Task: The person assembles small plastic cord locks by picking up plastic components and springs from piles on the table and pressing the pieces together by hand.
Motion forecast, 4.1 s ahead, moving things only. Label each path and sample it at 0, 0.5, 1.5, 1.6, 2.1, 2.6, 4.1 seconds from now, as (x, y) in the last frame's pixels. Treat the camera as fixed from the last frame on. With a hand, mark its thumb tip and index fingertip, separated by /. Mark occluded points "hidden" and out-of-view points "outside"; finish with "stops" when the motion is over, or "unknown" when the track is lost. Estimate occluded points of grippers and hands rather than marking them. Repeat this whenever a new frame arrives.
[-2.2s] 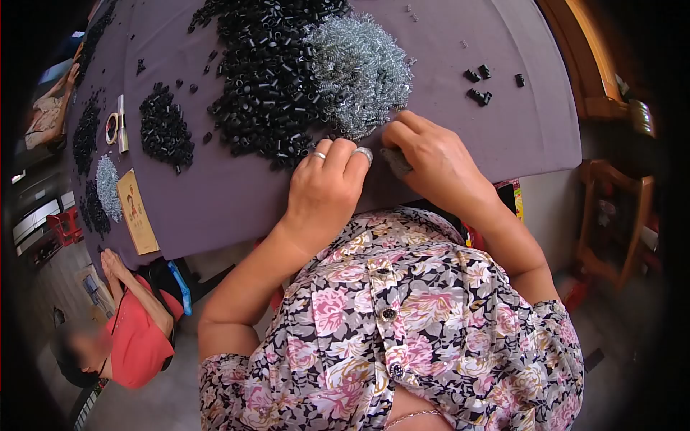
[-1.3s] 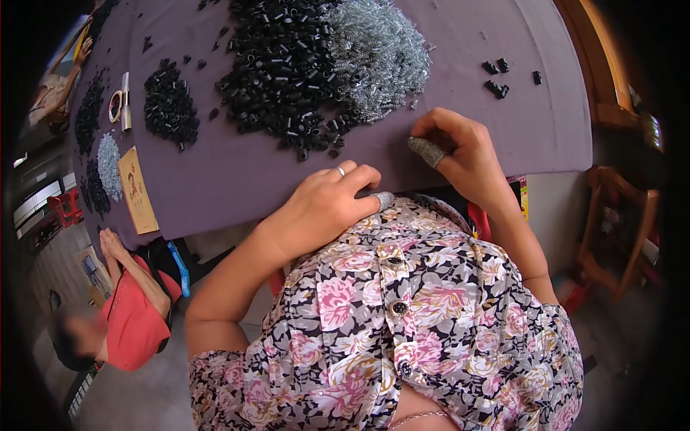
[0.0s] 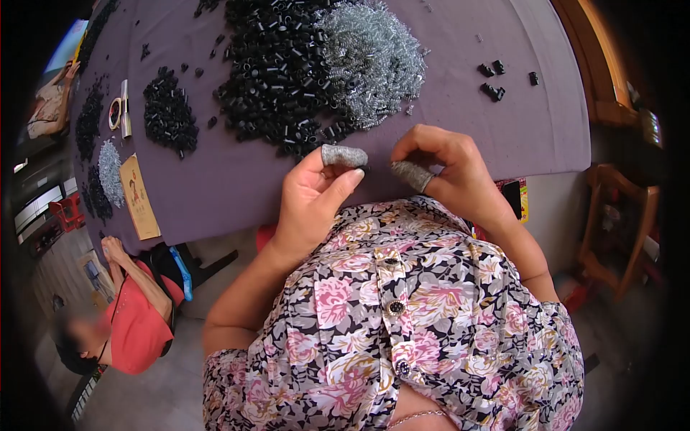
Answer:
black plastic cord lock: hidden (373, 182) (369, 160) (370, 163) (374, 174) (359, 189) (373, 173)
small metal spring: (391, 164) (380, 179) (385, 169) (382, 168) (377, 173) hidden hidden
left hand: (357, 174)/(360, 155) (367, 190)/(371, 174) (366, 168)/(367, 147) (366, 170)/(365, 149) (371, 182)/(371, 168) (354, 189)/(364, 182) (364, 180)/(369, 160)
right hand: (408, 173)/(400, 159) (393, 186)/(387, 175) (398, 175)/(395, 162) (395, 178)/(391, 165) (395, 181)/(386, 168) (385, 195)/(365, 182) (403, 176)/(385, 161)

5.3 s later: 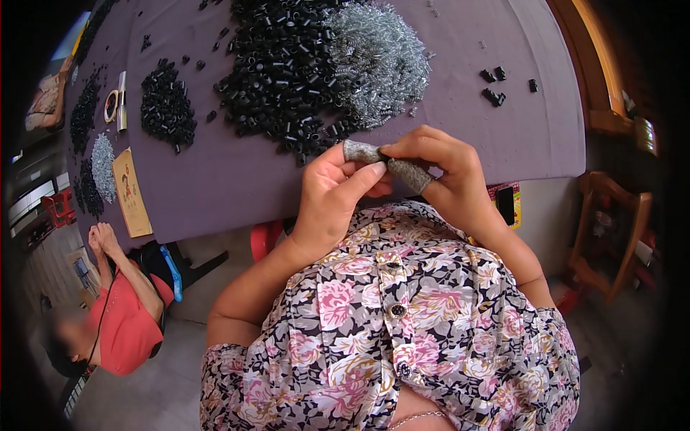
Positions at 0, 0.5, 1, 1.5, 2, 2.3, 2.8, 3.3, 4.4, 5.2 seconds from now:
left hand: (376, 165)/(382, 155) (379, 161)/(385, 155) (375, 158)/(389, 143) (375, 165)/(393, 163) (378, 171)/(396, 169) (379, 167)/(399, 164) (381, 170)/(398, 168) (389, 176)/(405, 177) (388, 169)/(404, 173) (390, 167)/(404, 161)
right hand: (414, 173)/(390, 150) (404, 167)/(388, 146) (390, 169)/(365, 129) (388, 181)/(365, 144) (388, 182)/(369, 148) (389, 180)/(368, 141) (393, 182)/(372, 147) (390, 183)/(374, 149) (417, 175)/(398, 158) (416, 181)/(398, 152)

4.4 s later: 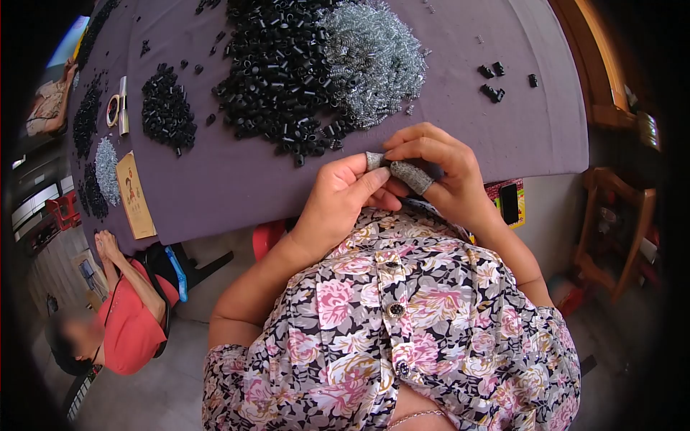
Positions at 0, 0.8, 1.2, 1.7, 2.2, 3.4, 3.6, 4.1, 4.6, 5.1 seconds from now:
black plastic cord lock: (386, 163) (388, 158) (386, 161) (385, 159) hidden (468, 111) (488, 88) (488, 77) stops
left hand: (384, 168)/(401, 172) (386, 166)/(401, 160) (384, 163)/(399, 162) (381, 163)/(395, 159) (378, 159)/(395, 150) (321, 155)/(318, 140) (306, 165)/(298, 151) (302, 166)/(295, 153) (314, 165)/(304, 155) (317, 164)/(309, 159)
right hand: (414, 174)/(394, 157) (414, 180)/(394, 151) (413, 174)/(388, 151) (407, 174)/(389, 151) (393, 172)/(372, 136) (458, 119)/(459, 96) (487, 104)/(483, 66) (430, 126)/(415, 105) (437, 141)/(409, 114) (434, 144)/(420, 124)

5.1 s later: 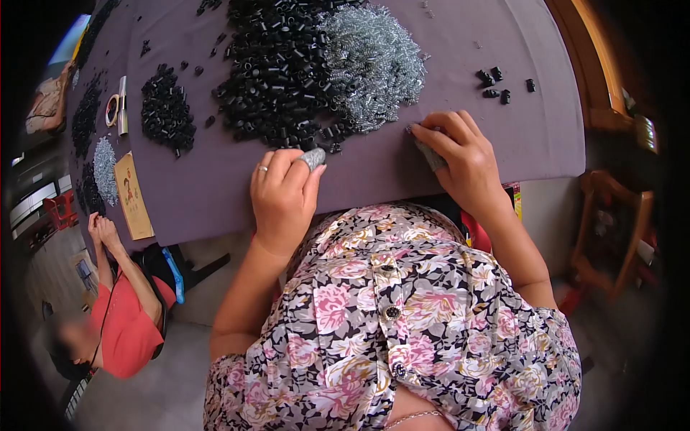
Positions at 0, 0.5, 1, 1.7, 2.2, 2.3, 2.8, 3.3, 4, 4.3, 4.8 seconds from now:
black plastic cord lock body: hidden hidden (339, 176) (355, 181) (360, 178) (364, 179) (361, 180) (367, 178) (369, 185) (370, 188) (370, 192)
small metal spring: (409, 129) (405, 125) (395, 117) (394, 127) (371, 174) (371, 176) (373, 177) (376, 179) (375, 181) hidden hidden
left hand: (316, 168)/(309, 162) (319, 174)/(311, 167) (334, 181)/(335, 165) (351, 183)/(358, 168) (355, 182)/(362, 167) (361, 185)/(367, 169) (362, 187)/(367, 168) (360, 183)/(367, 164) (369, 196)/(366, 189) (360, 196)/(364, 184) (361, 198)/(363, 187)
right hand: (432, 149)/(419, 129) (432, 153)/(416, 126) (418, 141)/(404, 118) (418, 146)/(407, 127) (398, 185)/(386, 165) (398, 188)/(384, 166) (398, 195)/(382, 174) (406, 195)/(390, 172) (401, 195)/(387, 173) (401, 197)/(388, 177) (398, 197)/(382, 184)

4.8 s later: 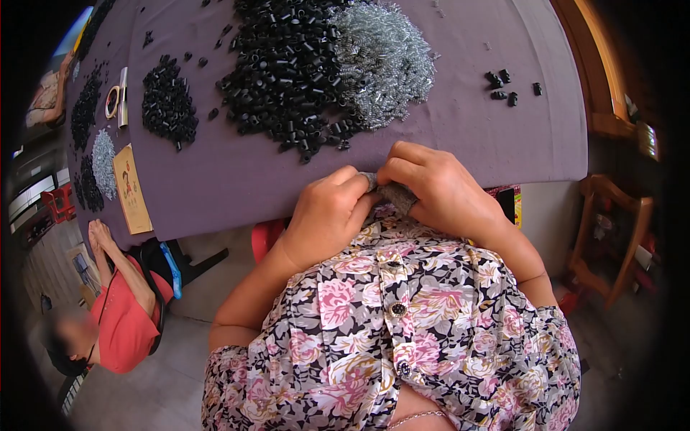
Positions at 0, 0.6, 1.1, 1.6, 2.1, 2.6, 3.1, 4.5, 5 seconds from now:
black plastic cord lock body: (377, 189) (357, 187) (339, 179) (355, 177) (369, 174) (380, 177) (383, 172) (390, 158) hidden
black plastic plunger: (344, 145) (344, 145) (345, 147) (365, 159) (371, 164) (380, 166) (383, 164) hidden hidden
left hand: (368, 195)/(370, 184) (356, 197)/(363, 193) (339, 190)/(343, 182) (352, 187)/(356, 179) (373, 186)/(372, 180) (375, 183)/(377, 177) (382, 181)/(381, 175) (377, 152)/(390, 142) (386, 156)/(405, 154)
right hand: (405, 194)/(390, 181) (386, 200)/(364, 178) (370, 170)/(354, 151) (378, 172)/(373, 156) (383, 177)/(380, 165) (397, 179)/(391, 163) (398, 176)/(393, 160) (395, 169)/(374, 127) (394, 177)/(379, 139)

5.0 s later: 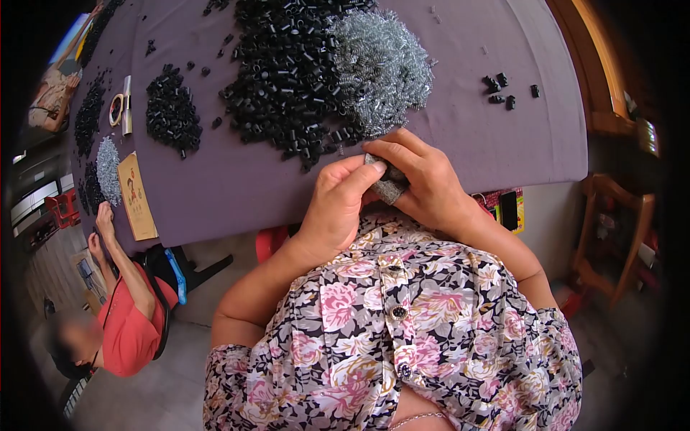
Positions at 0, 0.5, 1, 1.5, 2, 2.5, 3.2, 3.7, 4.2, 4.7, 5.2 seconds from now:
left hand: (376, 163)/(394, 160) (383, 167)/(399, 170) (380, 171)/(400, 173) (387, 171)/(404, 173) (385, 175)/(399, 176) (385, 174)/(398, 185) (383, 176)/(398, 181) (384, 178)/(402, 180) (384, 171)/(401, 176) (393, 175)/(408, 187) (392, 174)/(412, 180)
right hand: (386, 183)/(369, 146) (390, 184)/(372, 148) (388, 189)/(373, 153) (393, 184)/(377, 150) (389, 192)/(373, 154) (392, 193)/(373, 155) (391, 190)/(368, 153) (392, 193)/(369, 155) (391, 191)/(371, 152) (401, 192)/(379, 154) (399, 188)/(377, 128)

